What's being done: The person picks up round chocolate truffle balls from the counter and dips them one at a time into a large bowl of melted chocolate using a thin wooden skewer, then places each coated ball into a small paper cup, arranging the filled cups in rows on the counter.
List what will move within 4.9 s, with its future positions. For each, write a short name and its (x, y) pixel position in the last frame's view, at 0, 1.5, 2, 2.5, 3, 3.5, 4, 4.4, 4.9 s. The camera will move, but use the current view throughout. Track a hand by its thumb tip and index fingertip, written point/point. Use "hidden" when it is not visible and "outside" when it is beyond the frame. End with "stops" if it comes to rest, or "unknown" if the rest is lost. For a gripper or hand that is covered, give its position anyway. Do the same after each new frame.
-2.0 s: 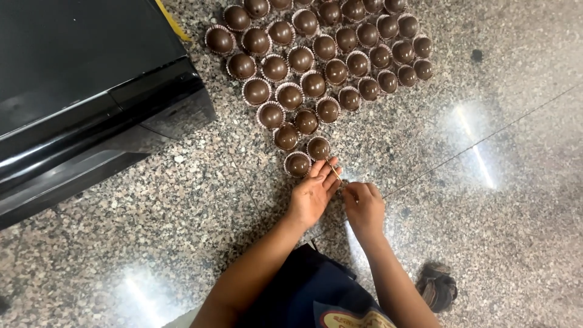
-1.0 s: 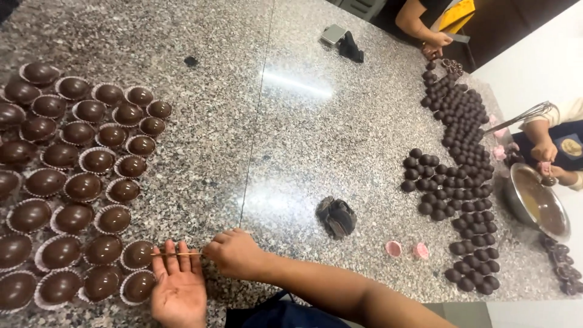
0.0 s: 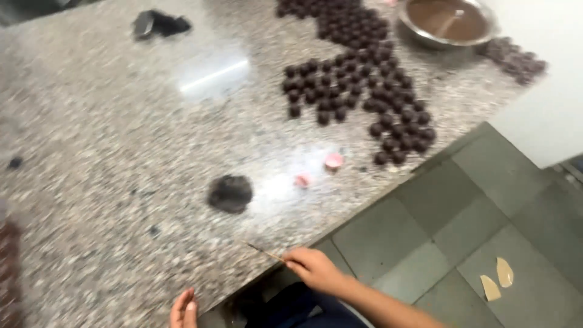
thin wooden skewer: (267, 253) (470, 139) (451, 104) (432, 104) (429, 104) (431, 100) stops
small pink paper cup: hidden hidden hidden hidden hidden (349, 172) (350, 176) (351, 169) (348, 150)
stack of pink patterned paper cups: (333, 162) (344, 176) (324, 174) (320, 174) (323, 175) (320, 170) (288, 180) stops
left hand: (191, 297)/(186, 285) (342, 168)/(335, 174) (327, 172)/(323, 178) (325, 168)/(320, 175) (332, 170)/(325, 168) (329, 158)/(322, 163) (339, 182)/(327, 181) (341, 174)/(337, 179) (339, 157)/(335, 158)
right hand: (288, 266)/(285, 262) (477, 151)/(478, 146) (464, 115)/(464, 111) (446, 113)/(444, 110) (444, 112)/(443, 109) (445, 109)/(444, 106) stops

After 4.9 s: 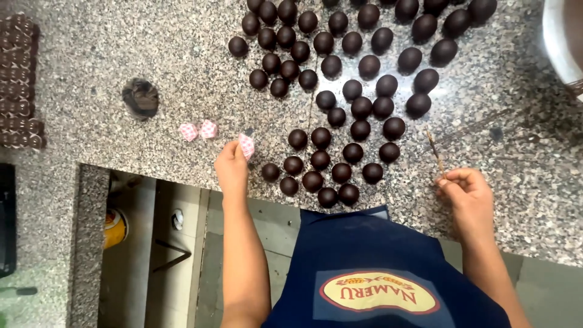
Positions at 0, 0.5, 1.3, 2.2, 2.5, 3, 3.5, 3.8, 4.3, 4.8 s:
thin wooden skewer: (435, 152) (429, 152) (427, 151) (434, 150) (451, 150) (440, 169) (434, 172) (435, 169) (461, 163) outside
round chocolate truffle ball: (389, 152) (389, 152) (389, 152) (389, 152) (389, 152) (389, 152) (389, 152) (408, 149) (433, 143) outside
small pink paper cup: (246, 146) (244, 152) (250, 150) (231, 139) (249, 141) (403, 171) (417, 177) (420, 180) (413, 159) (400, 155)
small pink paper cup: hidden hidden hidden (236, 134) (254, 114) stops
left hand: (241, 146)/(241, 143) (245, 152)/(238, 140) (250, 150)/(241, 151) (224, 144)/(222, 140) (241, 140)/(237, 137) (400, 165)/(403, 158) (413, 173)/(410, 168) (416, 174)/(413, 169) (406, 149)/(406, 143) (397, 147)/(399, 145)
right hand: (445, 181)/(448, 176) (438, 179)/(443, 174) (438, 178)/(442, 172) (444, 177)/(448, 172) (462, 180)/(464, 174) (463, 197)/(458, 191) (454, 194)/(450, 189) (451, 186)/(446, 180) (482, 183)/(473, 180) outside

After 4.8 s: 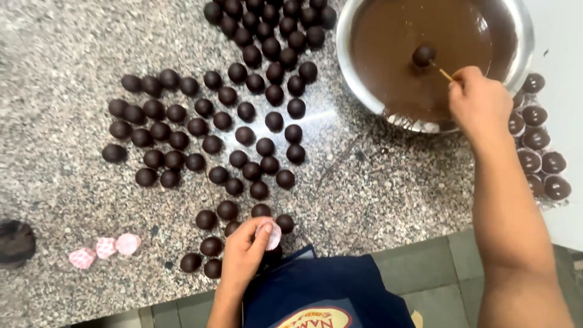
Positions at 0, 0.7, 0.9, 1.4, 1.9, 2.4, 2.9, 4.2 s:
thin wooden skewer: (442, 71) (431, 64) (427, 73) (424, 73) (433, 58) (432, 63) (436, 65) (441, 69)
round chocolate truffle ball: (423, 56) (408, 61) (413, 65) (402, 65) (412, 35) (412, 41) (416, 44) (423, 45)
small pink paper cup: (271, 235) (263, 232) (264, 232) (262, 230) (262, 231) (261, 230) (256, 224) (261, 224)
left hand: (269, 227)/(272, 223) (262, 224)/(263, 220) (263, 223)/(266, 219) (261, 224)/(264, 219) (262, 226)/(264, 222) (258, 224)/(260, 219) (254, 220)/(257, 213) (260, 217)/(265, 209)
right hand: (454, 80)/(458, 78) (446, 72)/(445, 70) (441, 82)/(443, 76) (441, 79)/(438, 73) (438, 73)/(437, 72) (440, 77)/(436, 79) (443, 79)/(441, 80) (449, 83)/(448, 82)

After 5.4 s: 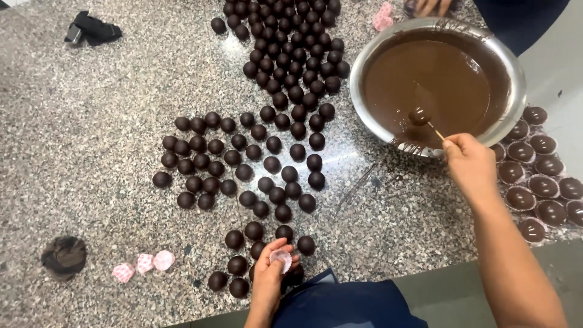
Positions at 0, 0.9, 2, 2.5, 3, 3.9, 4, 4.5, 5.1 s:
thin wooden skewer: (437, 132) (433, 131) (350, 217) (319, 248) (283, 275) outside outside (65, 323) (22, 311)
round chocolate truffle ball: (419, 116) (416, 111) (327, 204) (296, 238) (256, 268) outside outside (46, 324) (2, 315)
small pink paper cup: (281, 261) (293, 263) (311, 220) (297, 239) (257, 270) outside outside (46, 325) (3, 315)
left hand: (281, 256)/(284, 241) (288, 256)/(293, 242) (288, 206)/(311, 202) (272, 225)/(297, 219) (230, 258)/(257, 249) outside outside outside outside/(32, 327)
right hand: (448, 142)/(448, 140) (442, 141)/(441, 141) (366, 227)/(363, 225) (332, 258)/(331, 254) (294, 282)/(295, 281) outside outside (73, 323)/(77, 321) (29, 314)/(33, 309)

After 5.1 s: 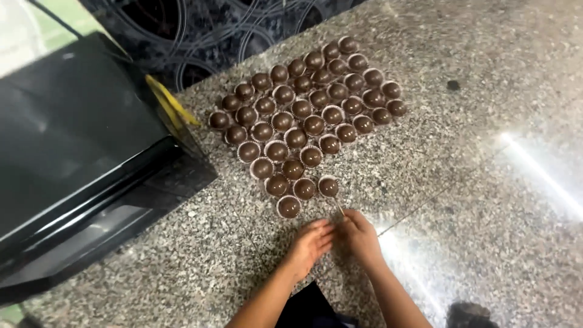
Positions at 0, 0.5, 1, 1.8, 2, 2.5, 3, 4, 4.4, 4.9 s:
thin wooden skewer: (341, 208) (324, 202) (324, 207) (326, 213) (322, 216) (329, 216) (332, 205) (376, 207) (368, 207) (381, 241)
round chocolate truffle ball: (328, 187) (312, 185) (309, 188) (307, 194) (305, 197) (319, 184) stops
small pink paper cup: (328, 189) (311, 185) (308, 188) (307, 194) (305, 196) (319, 183) stops
left hand: (318, 229)/(327, 221) (315, 211)/(322, 198) (311, 208)/(320, 195) (310, 211)/(319, 198) (308, 212)/(317, 199) (314, 210)/(323, 197) (320, 200)/(331, 185) (338, 192)/(351, 185) (344, 193)/(357, 185) (334, 177)/(343, 162)
right hand: (346, 221)/(343, 215) (330, 213)/(330, 208) (331, 221)/(334, 218) (335, 226)/(339, 225) (334, 228)/(335, 230) (335, 229)/(339, 231) (338, 217)/(343, 220) (381, 226)/(385, 231) (371, 228)/(375, 234) (384, 268)/(385, 272)

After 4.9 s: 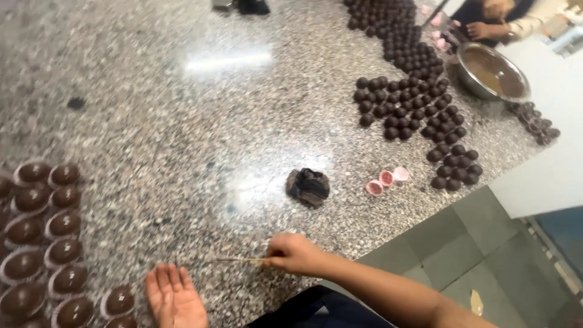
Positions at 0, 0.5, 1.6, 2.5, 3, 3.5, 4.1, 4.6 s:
thin wooden skewer: (241, 260) (309, 275) (525, 202) (507, 147) (499, 147) (495, 142) (548, 85) (559, 28)
round chocolate truffle ball: (475, 170) (475, 170) (475, 170) (475, 170) (475, 170) (508, 125) outside outside
small pink paper cup: (401, 174) (401, 174) (401, 174) (504, 155) (503, 153) (502, 153) (516, 142) (516, 139)
left hand: (166, 293)/(151, 272) (162, 297)/(156, 285) (406, 162)/(399, 153) (502, 152)/(499, 148) (499, 150)/(492, 151) (499, 151)/(491, 152) (514, 136)/(507, 134) (516, 133)/(508, 131)
right hand: (266, 263)/(271, 260) (325, 289)/(330, 287) (544, 224)/(541, 226) (529, 155)/(520, 152) (521, 149)/(511, 146) (507, 143)/(500, 142) (563, 91)/(555, 91) (573, 30)/(570, 30)

